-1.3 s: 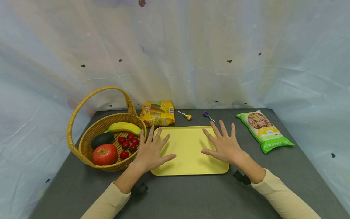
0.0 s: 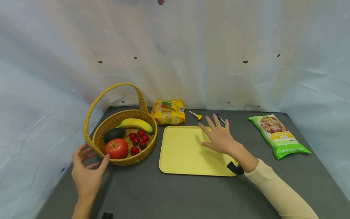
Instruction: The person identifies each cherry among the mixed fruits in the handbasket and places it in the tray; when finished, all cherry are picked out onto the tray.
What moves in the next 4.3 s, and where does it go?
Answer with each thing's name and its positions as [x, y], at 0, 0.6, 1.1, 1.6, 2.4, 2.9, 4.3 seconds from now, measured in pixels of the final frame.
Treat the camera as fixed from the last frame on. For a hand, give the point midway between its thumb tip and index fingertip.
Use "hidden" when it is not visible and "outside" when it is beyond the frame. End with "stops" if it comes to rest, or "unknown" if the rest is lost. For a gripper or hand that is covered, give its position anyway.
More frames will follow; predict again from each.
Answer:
red cherry: [135, 151] [135, 151] [135, 151] [135, 151] [131, 152] [159, 122] [171, 130]
right hand: [199, 135] [146, 120] [122, 138] [128, 148] [128, 152] [156, 123] unknown

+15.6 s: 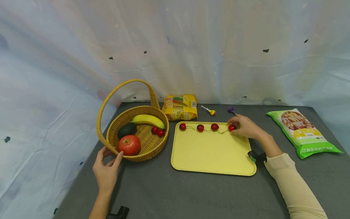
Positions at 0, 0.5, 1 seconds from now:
right hand: [227, 129] [211, 119] unknown

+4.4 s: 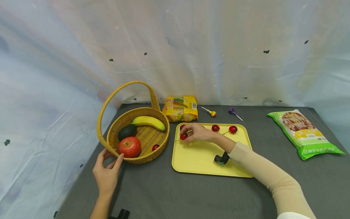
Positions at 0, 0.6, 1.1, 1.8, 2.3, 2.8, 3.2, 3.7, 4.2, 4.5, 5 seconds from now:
red cherry: [155, 147] [155, 147] [155, 147] [155, 147] [155, 147] [155, 147] [155, 147] [150, 149] [158, 130] [187, 126] [201, 140]
right hand: [180, 139] [179, 140] [180, 139] [155, 123] [132, 127] [144, 146] [142, 148] [145, 151] [154, 132] [182, 129] [197, 141]

